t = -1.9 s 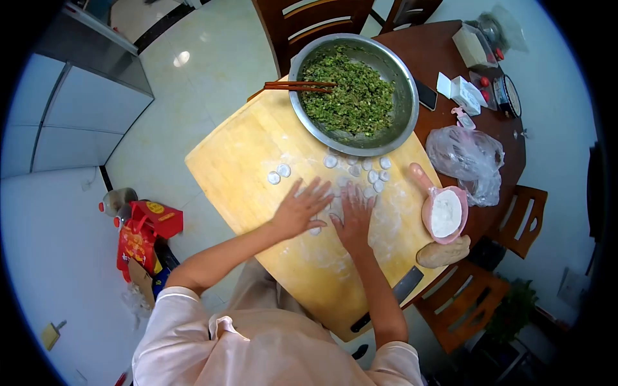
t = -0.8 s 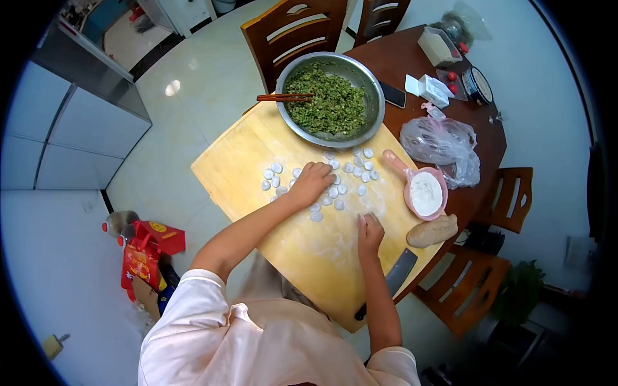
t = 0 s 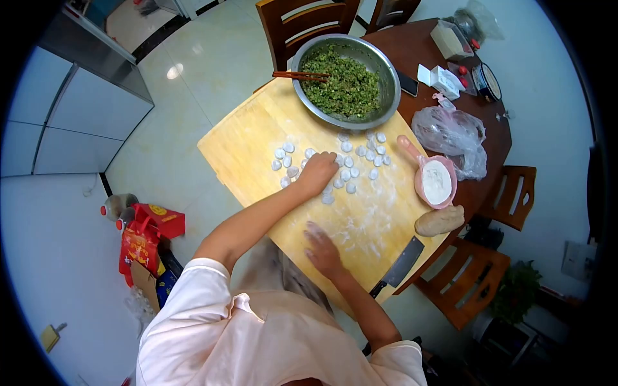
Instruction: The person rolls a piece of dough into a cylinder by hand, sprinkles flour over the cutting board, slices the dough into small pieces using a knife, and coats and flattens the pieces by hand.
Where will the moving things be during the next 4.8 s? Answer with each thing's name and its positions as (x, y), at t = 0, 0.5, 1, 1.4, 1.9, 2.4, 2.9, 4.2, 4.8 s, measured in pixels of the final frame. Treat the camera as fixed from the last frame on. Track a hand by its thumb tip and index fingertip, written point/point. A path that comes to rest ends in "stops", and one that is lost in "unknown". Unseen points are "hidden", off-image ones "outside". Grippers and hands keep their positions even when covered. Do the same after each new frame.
dark wooden rolling pin: hidden hidden hidden hidden (413, 266) (413, 266) (407, 217) (412, 217) (416, 195)
black-handled cleaver: (400, 265) (400, 265) (400, 265) (400, 265) (400, 265) (400, 265) (400, 265) (425, 261) (428, 248)
small floured dough piece: hidden (291, 189) (263, 192) (263, 189) (263, 186) (263, 182) (295, 154) stops
left hand: (333, 170)/(333, 168) (289, 184)/(290, 181) (268, 193)/(264, 190) (271, 195)/(267, 189) (271, 200)/(268, 190) (270, 193)/(267, 186) (290, 173)/(296, 153) (391, 207)/(392, 204) (396, 187)/(404, 179)
right hand: (306, 249)/(305, 233) (303, 246)/(302, 228) (321, 221)/(322, 208) (311, 221)/(309, 212) (306, 211)/(304, 204) (321, 210)/(320, 203) (399, 222)/(407, 215) (406, 269)/(416, 268) (409, 242)/(419, 235)

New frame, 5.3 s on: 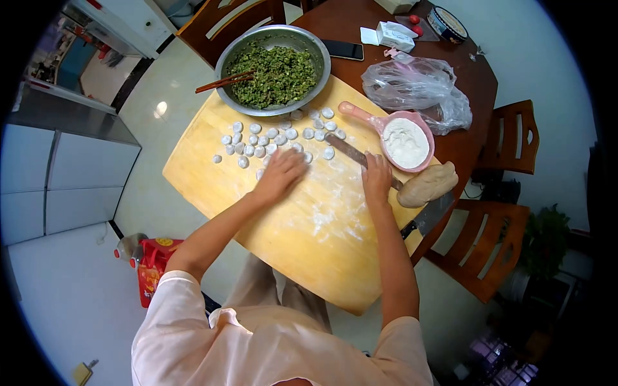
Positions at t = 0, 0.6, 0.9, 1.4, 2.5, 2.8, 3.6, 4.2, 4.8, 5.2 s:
dark wooden rolling pin: (363, 160) (378, 163) stops
small floured dough piece: hidden (286, 176) (264, 176) (272, 208) hidden hidden (295, 206) stops
small floured dough piece: hidden (275, 177) (275, 177) (275, 177) (275, 177) (275, 177) (275, 177) (275, 177) (277, 181) (281, 193)
left hand: (299, 177)/(306, 163) (302, 198)/(305, 194) (287, 202)/(292, 193) (270, 211)/(274, 204) (260, 213)/(262, 204) (269, 212)/(274, 203) (256, 179)/(260, 164) (299, 214)/(301, 204) (279, 188)/(276, 171) (277, 199)/(285, 186)
right hand: (363, 170)/(368, 154) (350, 157)/(353, 142) (342, 153)/(344, 144) (290, 231)/(298, 218) (279, 205)/(285, 187) (309, 200)/(308, 189) (294, 182)/(312, 164) (317, 182)/(325, 169) (298, 179)/(315, 162) (312, 190)/(318, 172)

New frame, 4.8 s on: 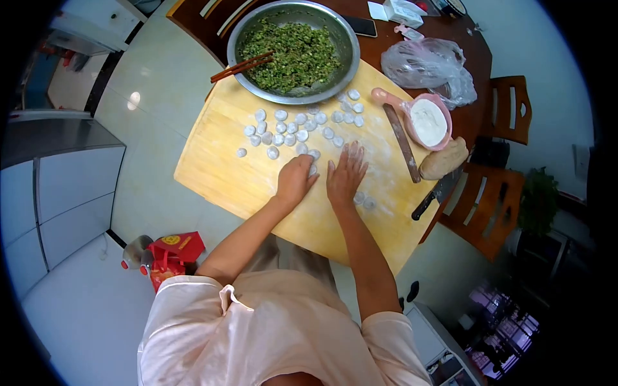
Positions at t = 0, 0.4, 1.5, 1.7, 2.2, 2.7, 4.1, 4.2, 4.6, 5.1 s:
small floured dough piece: (241, 152) (241, 152) (241, 152) (241, 152) (241, 152) (241, 152) (241, 152) (241, 152) (243, 152) (331, 185)
small floured dough piece: (314, 154) (314, 154) (318, 170) (319, 173) hidden hidden hidden hidden hidden hidden
left hand: (316, 176)/(313, 160) (313, 187)/(321, 173) (313, 161)/(314, 154) (322, 179)/(319, 168) (307, 173)/(308, 160) (306, 162)/(307, 153) (321, 191)/(323, 176) (300, 190)/(301, 174) (245, 159)/(241, 148) (332, 190)/(330, 181)
right hand: (329, 163)/(347, 145) (344, 173)/(351, 156) (329, 162)/(344, 145) (332, 165)/(344, 146) (327, 156)/(345, 142) (325, 153)/(343, 137) (329, 156)/(340, 140) (320, 155)/(336, 138) (313, 152)/(335, 134) (340, 160)/(345, 144)

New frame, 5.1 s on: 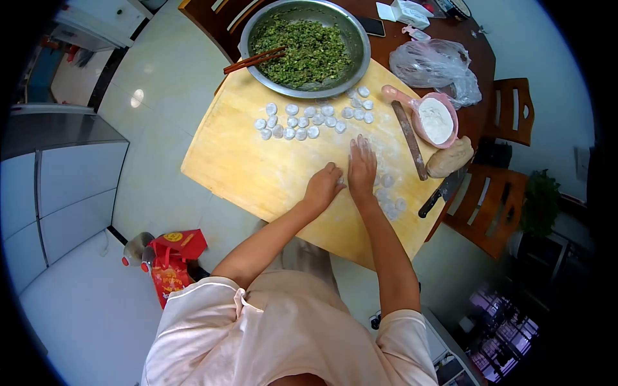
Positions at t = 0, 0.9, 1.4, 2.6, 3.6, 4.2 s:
small floured dough piece: hidden hidden (341, 197) (244, 154) stops
left hand: (342, 186)/(340, 176) (300, 149)/(301, 140) (338, 194)/(340, 188) (296, 179)/(297, 163) (341, 200)/(342, 173) (334, 198)/(343, 185)
right hand: (350, 155)/(354, 140) (335, 144)/(348, 129) (355, 151)/(333, 147) (326, 142)/(347, 130) (367, 174)/(367, 163) (310, 162)/(310, 152)

